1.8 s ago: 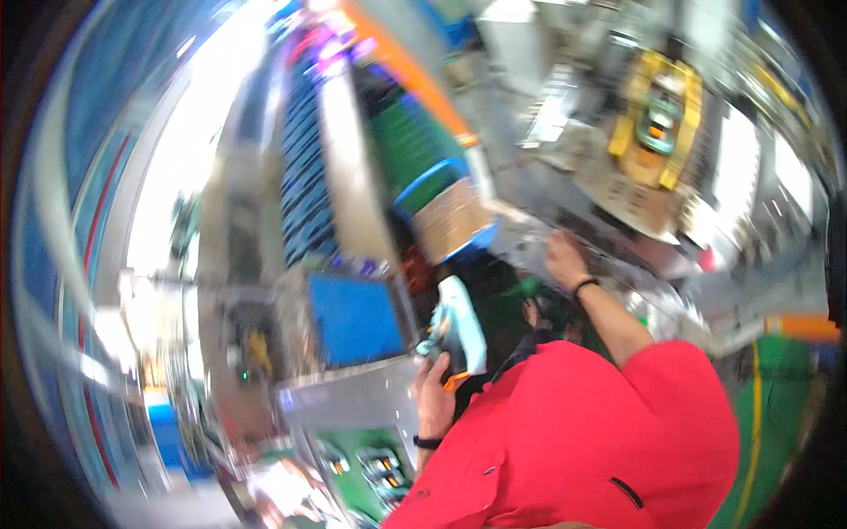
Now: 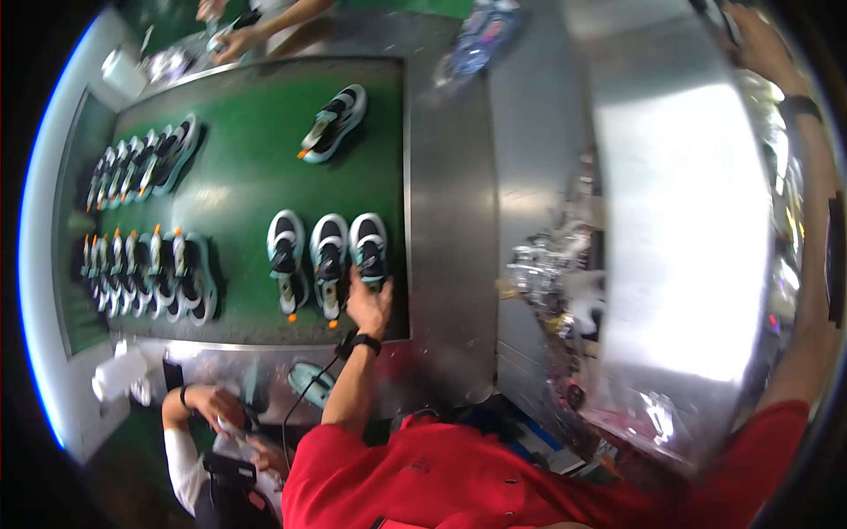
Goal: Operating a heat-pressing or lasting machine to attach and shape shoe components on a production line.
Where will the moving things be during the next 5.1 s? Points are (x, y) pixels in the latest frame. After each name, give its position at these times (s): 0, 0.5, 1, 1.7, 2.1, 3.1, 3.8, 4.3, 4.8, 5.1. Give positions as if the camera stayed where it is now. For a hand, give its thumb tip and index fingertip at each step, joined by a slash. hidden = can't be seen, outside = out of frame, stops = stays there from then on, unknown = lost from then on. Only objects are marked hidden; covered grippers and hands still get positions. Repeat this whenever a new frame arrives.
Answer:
black, white and teal sneaker: (369, 251) (351, 268) stops
black, white and teal sneaker: outside outside outside outside outside outside outside outside (429, 401) (395, 317)
black, white and teal sneaker: (721, 24) hidden outside outside outside outside stops
left hand: (387, 282)/(351, 266) (439, 333)/(426, 305) (609, 528)/(621, 508) outside outside (548, 517)/(549, 506) outside/(512, 528) (465, 485)/(462, 477) (406, 331)/(397, 325) (400, 297)/(373, 281)

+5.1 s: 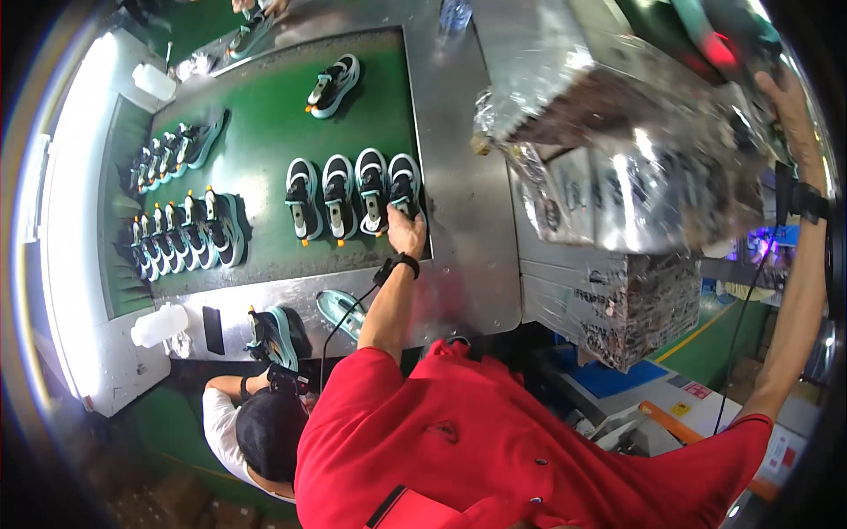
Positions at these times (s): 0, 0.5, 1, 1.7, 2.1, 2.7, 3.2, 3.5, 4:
black, white and teal sneaker: (404, 189) (391, 200) (378, 215) stops
black, white and teal sneaker: (587, 524) (587, 524) (587, 524) (587, 524) (548, 527) outside (595, 481) (566, 485) (558, 485)
black, white and teal sneaker: (748, 46) (768, 113) (753, 464) outside outside outside outside outside outside
left hand: (421, 213)/(394, 201) (395, 212)/(377, 206) (575, 327)/(572, 309) outside (543, 523)/(560, 512) (562, 527)/(560, 523) (578, 478)/(587, 467) (566, 476)/(562, 470) (532, 480)/(538, 470)
right hand: (763, 74)/(764, 51) (759, 81)/(769, 49) (728, 430)/(759, 421) outside outside outside (562, 524)/outside (541, 478)/(543, 477) (530, 458)/(533, 458)

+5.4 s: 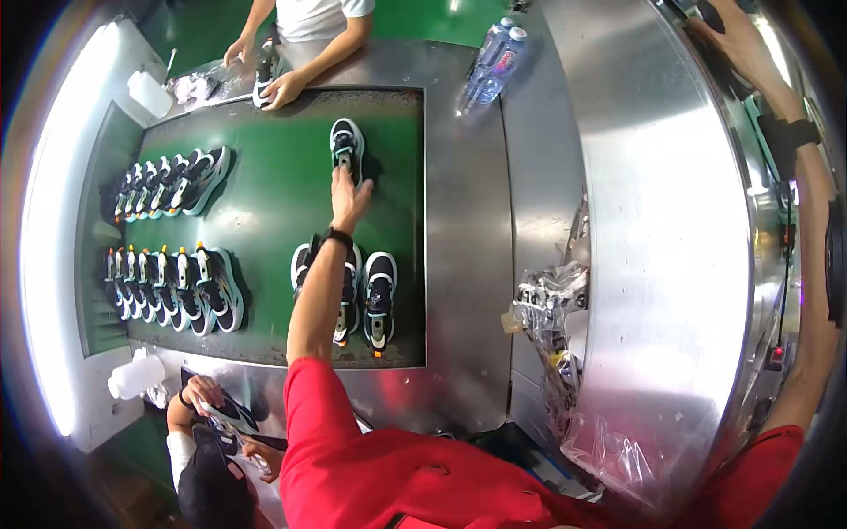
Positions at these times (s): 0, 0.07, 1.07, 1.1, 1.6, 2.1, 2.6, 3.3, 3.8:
black, white and teal sneaker: (708, 19) (686, 26) outside outside outside outside outside outside outside
left hand: (362, 181)/(343, 167) (371, 190)/(348, 174) outside outside outside outside outside outside (479, 521)/(478, 511)
right hand: (694, 28)/outside (713, 32)/(719, 13) outside outside outside outside outside outside (500, 526)/(505, 526)

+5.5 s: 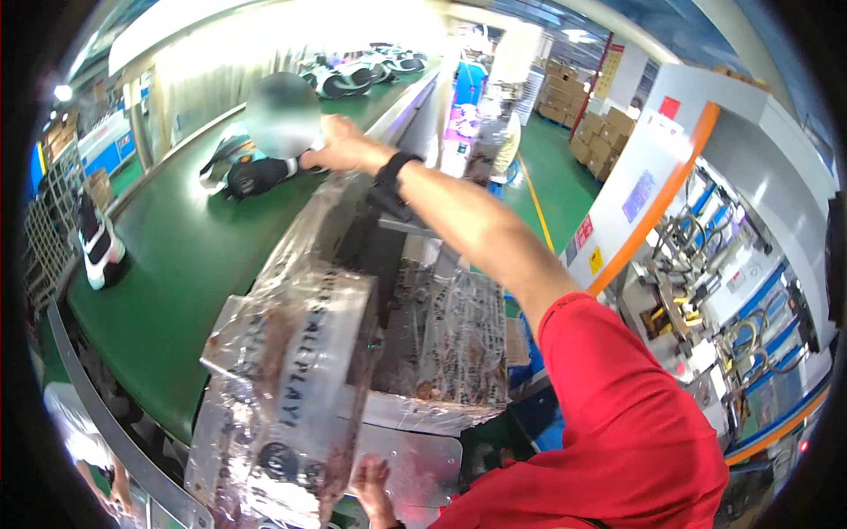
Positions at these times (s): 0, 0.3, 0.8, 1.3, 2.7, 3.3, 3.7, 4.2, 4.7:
black, white and teal sneaker: (683, 348) (683, 348) (683, 348) (683, 348) (640, 391) (630, 442) (537, 502) outside outside
black, white and teal sneaker: (262, 172) (349, 174) (650, 384) (701, 433) (676, 386) (685, 383) stops
left hand: (385, 470)/(385, 460) (436, 450)/(443, 429) (635, 380)/(637, 374) (695, 407)/(682, 402) (632, 408)/(620, 400) (613, 464)/(596, 458) (518, 511)/(510, 508) (337, 525)/(322, 528) (578, 515)/(563, 510)
right hand: (302, 160)/(306, 130) (414, 135)/(403, 126) (680, 348)/(670, 334) (699, 445)/(701, 440) (678, 379)/(685, 379) (597, 430)/(599, 425) (596, 425)/(598, 417) (576, 406)/(574, 400) outside

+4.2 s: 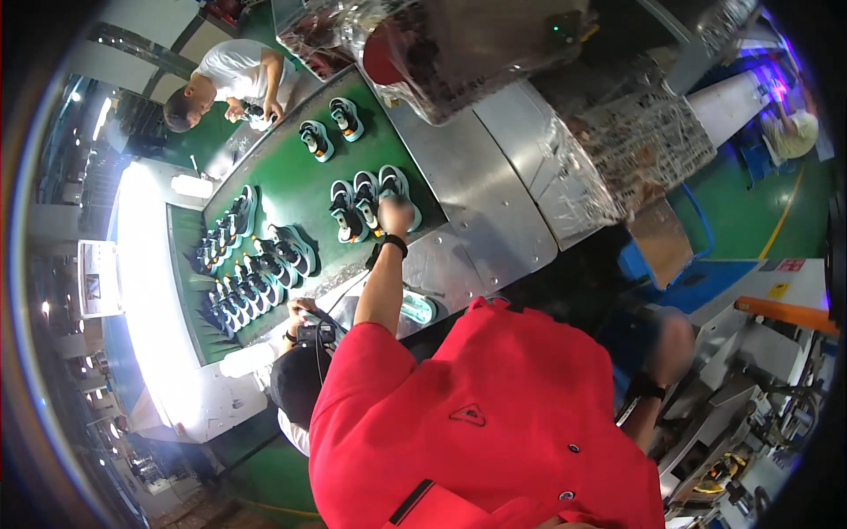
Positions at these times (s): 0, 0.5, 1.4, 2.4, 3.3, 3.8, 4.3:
black, white and teal sneaker: outside outside outside outside (801, 303) (674, 514) outside
left hand: (413, 202)/(399, 197) (571, 356)/(569, 336) (609, 182)/(605, 147) (584, 133)/(584, 105) (776, 305)/(783, 255) (709, 472)/(723, 452) (700, 456)/(718, 441)
right hand: (671, 322)/(674, 317) (510, 274)/(481, 262) outside outside (777, 325)/(803, 315) (660, 516)/(662, 523) outside

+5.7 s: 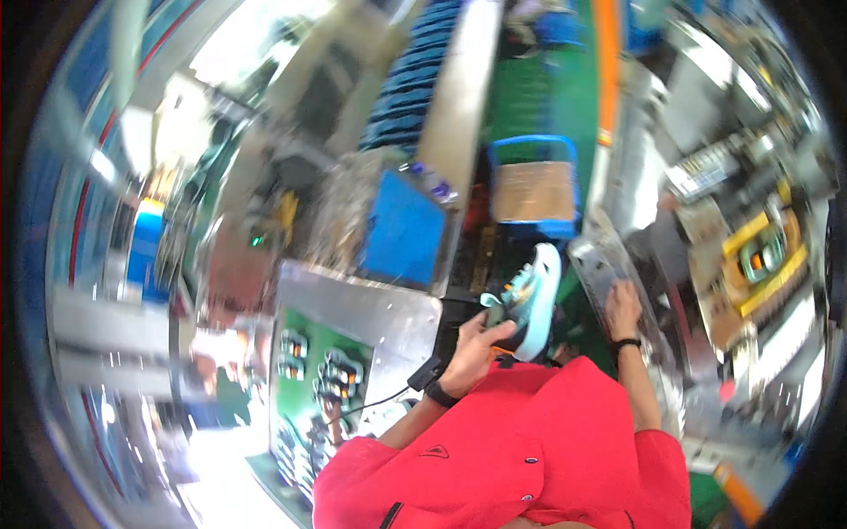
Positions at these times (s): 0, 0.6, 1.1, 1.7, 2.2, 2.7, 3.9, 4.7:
black, white and teal sneaker: (525, 304) (378, 337) (319, 330) hidden hidden hidden hidden hidden
black, white and teal sneaker: (764, 255) (764, 255) (764, 255) (764, 255) (764, 255) (764, 255) (767, 332) (558, 315)
black, white and teal sneaker: hidden hidden (208, 127) (209, 192) (180, 214) (466, 326) (790, 438) (784, 317)
left hand: (508, 323)/(511, 312) (377, 343)/(382, 343) (319, 330)/(322, 336) (333, 332)/(329, 336) (333, 311)/(342, 304) (412, 292)/(498, 297) (762, 338)/(762, 330) (549, 357)/(545, 333)
right hand: (615, 291)/(616, 283) (444, 146)/(438, 136) (212, 129)/(200, 119) (211, 190)/(215, 173) (203, 196)/(166, 185) (558, 315)/(544, 292) unknown

